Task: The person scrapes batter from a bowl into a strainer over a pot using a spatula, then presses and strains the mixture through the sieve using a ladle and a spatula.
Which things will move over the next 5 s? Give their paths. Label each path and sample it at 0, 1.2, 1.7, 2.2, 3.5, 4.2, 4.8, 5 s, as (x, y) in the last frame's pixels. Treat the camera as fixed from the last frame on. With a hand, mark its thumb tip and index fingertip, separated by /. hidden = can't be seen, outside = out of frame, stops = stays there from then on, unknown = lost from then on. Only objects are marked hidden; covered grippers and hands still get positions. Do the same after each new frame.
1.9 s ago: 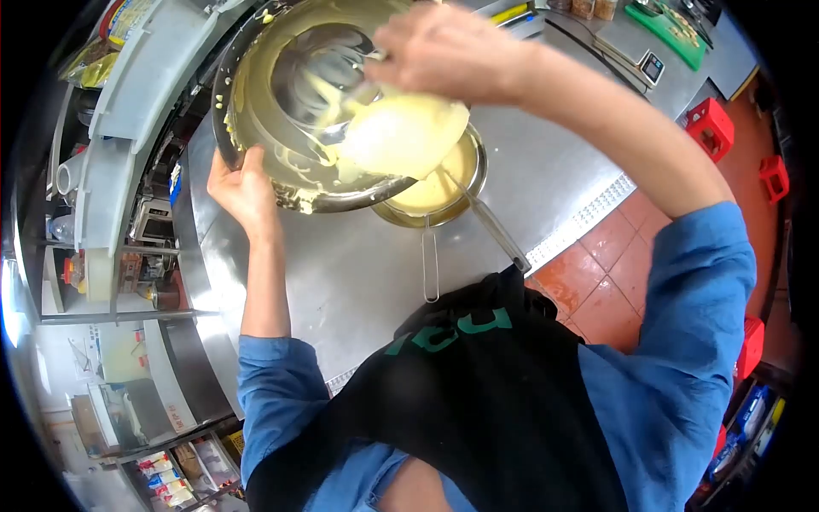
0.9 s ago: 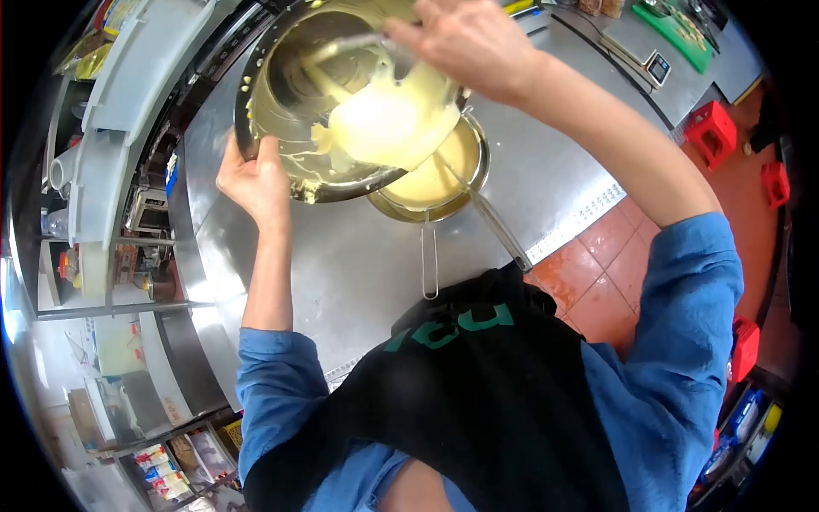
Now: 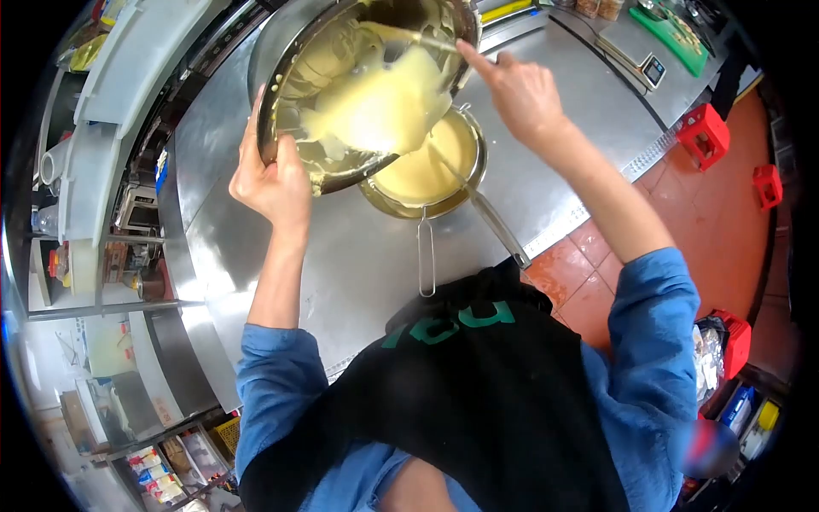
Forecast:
large stainless steel mixing bowl: (361, 83) (342, 93) (342, 90) (340, 90) (335, 93) (320, 98) (325, 91) (312, 94)
silicone spatula with dark red handle: (435, 44) (356, 149) (435, 46) (422, 93) (428, 153) (406, 151) (449, 158) (462, 99)
left hand: (276, 137)/(264, 96) (270, 148)/(254, 128) (264, 153)/(248, 134) (267, 150)/(251, 135) (272, 156)/(248, 133) (260, 163)/(233, 140) (257, 152)/(233, 131) (247, 152)/(229, 138)
right hand: (504, 78)/(458, 42) (411, 208)/(386, 159) (515, 103)/(472, 55) (485, 122)/(459, 98) (498, 177)/(467, 151) (464, 173)/(443, 148) (518, 178)/(489, 157) (527, 132)/(507, 105)

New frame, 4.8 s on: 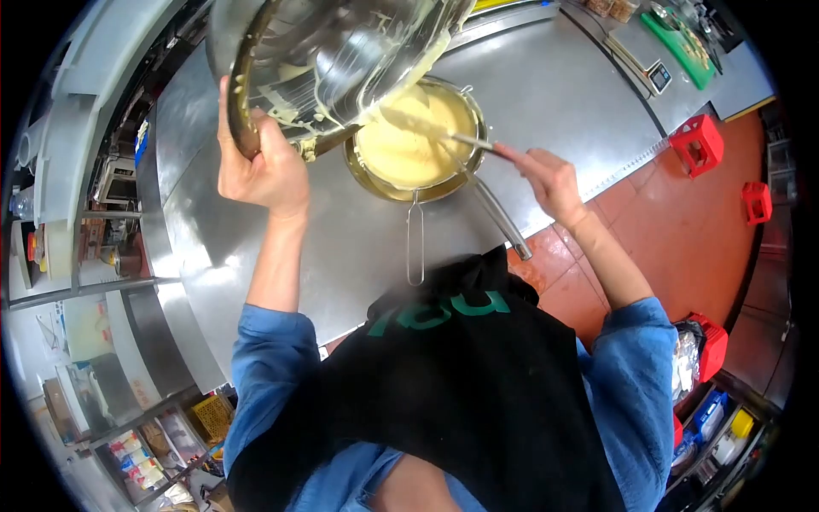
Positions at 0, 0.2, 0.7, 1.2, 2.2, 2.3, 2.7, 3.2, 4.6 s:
large stainless steel mixing bowl: (340, 51) (323, 53) (301, 53) (297, 56) (332, 57) (344, 57) (357, 59) (352, 68) (303, 52)
silicone spatula with dark red handle: (458, 138) (482, 79) (486, 59) (454, 138) (495, 112) (506, 96) (489, 64) (475, 61) (423, 56)
left hand: (252, 115)/(227, 89) (241, 115)/(221, 97) (231, 117)/(211, 105) (232, 116)/(213, 105) (253, 116)/(235, 102) (258, 111)/(241, 100) (273, 122)/(258, 86) (273, 122)/(264, 84) (247, 114)/(230, 100)
right hand: (527, 166)/(502, 142) (546, 122)/(531, 92) (538, 92)/(523, 66) (521, 149)/(498, 130) (561, 114)/(543, 102) (563, 86)/(547, 79) (532, 42)/(537, 38) (504, 43)/(509, 35) (498, 89)/(487, 66)

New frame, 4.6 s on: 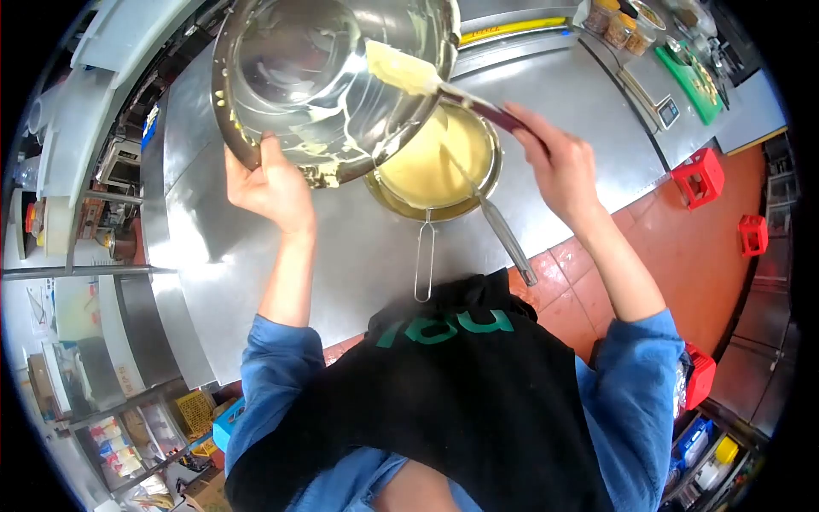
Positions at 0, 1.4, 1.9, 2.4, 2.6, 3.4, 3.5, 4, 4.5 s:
large stainless steel mixing bowl: (333, 74) (339, 87) (343, 84) (350, 77) (351, 76) (345, 83) (346, 82) (359, 70) (338, 73)
silicone spatula with dark red handle: (450, 92) (484, 158) (452, 70) (362, 157) (345, 151) (490, 151) (476, 126) (389, 163) (502, 135)
left hand: (271, 132)/(254, 114) (266, 146)/(255, 130) (270, 145)/(257, 126) (281, 126)/(264, 105) (281, 113)/(261, 96) (273, 118)/(254, 102) (277, 117)/(257, 101) (295, 101)/(272, 78) (274, 100)/(256, 83)
right hand: (519, 134)/(511, 110) (528, 199)/(518, 176) (505, 119)/(491, 87) (416, 188)/(402, 165) (411, 189)/(389, 175) (531, 199)/(525, 171) (524, 175)/(517, 145) (438, 203)/(429, 179) (535, 195)/(536, 164)

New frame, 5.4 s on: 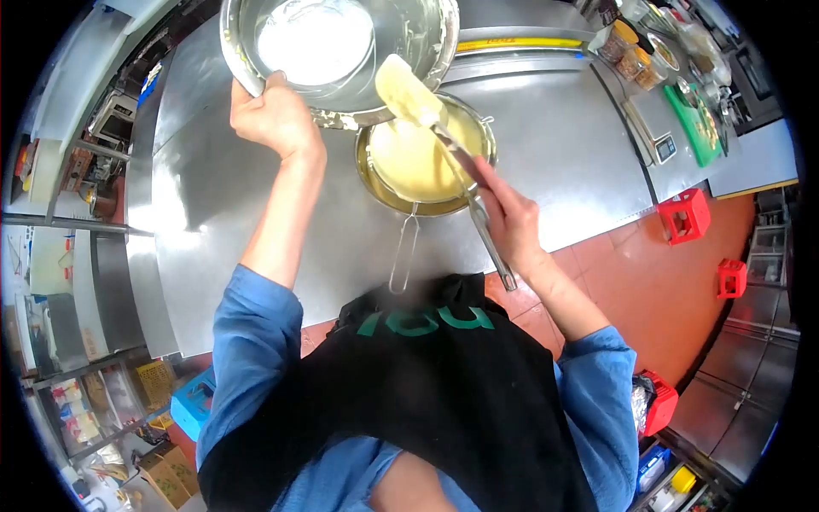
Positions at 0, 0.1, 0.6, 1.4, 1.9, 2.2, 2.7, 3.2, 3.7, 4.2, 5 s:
large stainless steel mixing bowl: (339, 41) (341, 39) (336, 43) (335, 58) (352, 67) (350, 67) (353, 63) (343, 67) (361, 64) (348, 56) (343, 58)
silicone spatula with dark red handle: (443, 134) (428, 135) (493, 133) (456, 29) (420, 88) outside (441, 54) (428, 98) (419, 1) (408, 71) (354, 89)
left hand: (279, 75)/(266, 54) (285, 70)/(273, 51) (278, 74)/(260, 58) (240, 64)/(241, 33) (252, 61)/(257, 29) (250, 57)/(255, 24) (245, 55)/(252, 20) (241, 62)/(239, 28) (262, 47)/(260, 14) (251, 53)/(243, 22) (252, 57)/(243, 17)
right hand: (484, 191)/(482, 158) (470, 195)/(467, 159) (520, 198)/(529, 163) (550, 92)/(507, 46) (465, 80)/(458, 76) outside (498, 63)/(462, 48) (505, 114)/(458, 84) (508, 44)/(465, 7) (483, 89)/(436, 56) (420, 129)/(394, 117)

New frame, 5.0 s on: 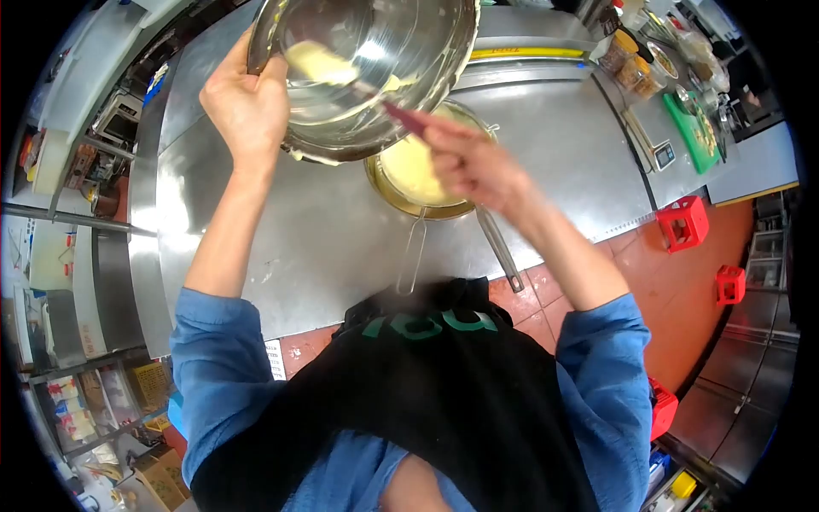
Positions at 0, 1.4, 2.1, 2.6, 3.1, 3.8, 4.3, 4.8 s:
large stainless steel mixing bowl: (361, 61) (332, 72) (370, 71) (369, 54) (353, 59) (315, 94) (325, 99) (331, 86)
silicone spatula with dark red handle: (369, 92) (492, 176) (472, 75) (401, 130) (502, 175) (493, 25) (525, 33) (507, 127)
left hand: (272, 55)/(266, 16) (254, 70)/(241, 54) (285, 66)/(274, 39) (285, 46)/(273, 32) (267, 59)/(254, 38) (212, 101)/(214, 73) (210, 103)/(211, 69) (227, 90)/(227, 63)
right hand: (431, 133)/(406, 121) (524, 217)/(516, 192) (530, 124)/(500, 83) (465, 182)/(438, 165) (528, 221)/(525, 193) (555, 55)/(578, 61) (567, 59)/(587, 68) (541, 143)/(557, 147)

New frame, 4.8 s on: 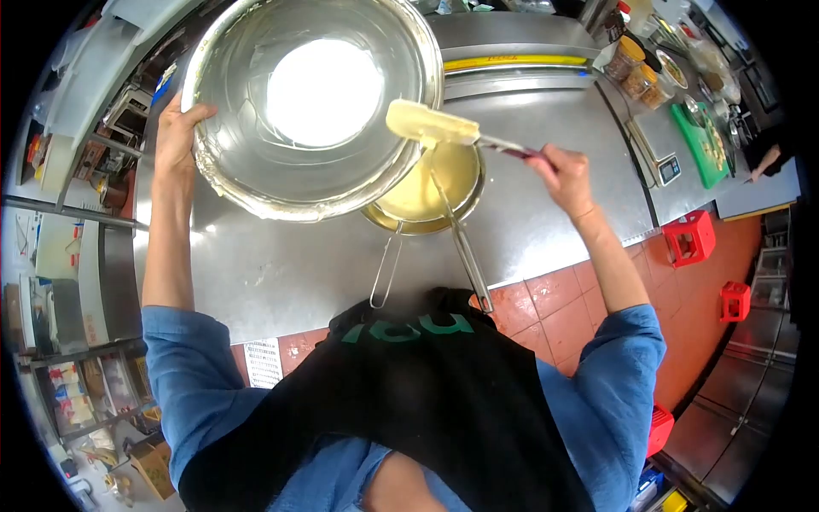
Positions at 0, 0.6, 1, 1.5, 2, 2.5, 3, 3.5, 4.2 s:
large stainless steel mixing bowl: (312, 102) (277, 87) (276, 106) (281, 93) (263, 108) (322, 62) (373, 51) (245, 150) (269, 200)
silicone spatula with dark red handle: (489, 142) (486, 179) (463, 122) (368, 164) (469, 136) (467, 192) (440, 191) (471, 171) (441, 178)
left hand: (211, 110)/(212, 82) (199, 128)/(193, 113) (200, 143)/(195, 125) (204, 127)/(199, 108) (209, 149)/(201, 138) (246, 105)/(240, 89) (299, 72)/(296, 61) (212, 208)/(205, 200) (216, 272)/(230, 270)
right hand: (524, 159)/(542, 163) (512, 198)/(532, 208) (508, 154)/(527, 169) (419, 188)/(431, 196) (492, 209)/(498, 217) (519, 236)/(537, 243) (498, 233)/(516, 240) (513, 207)/(531, 212) (506, 225)/(490, 215)

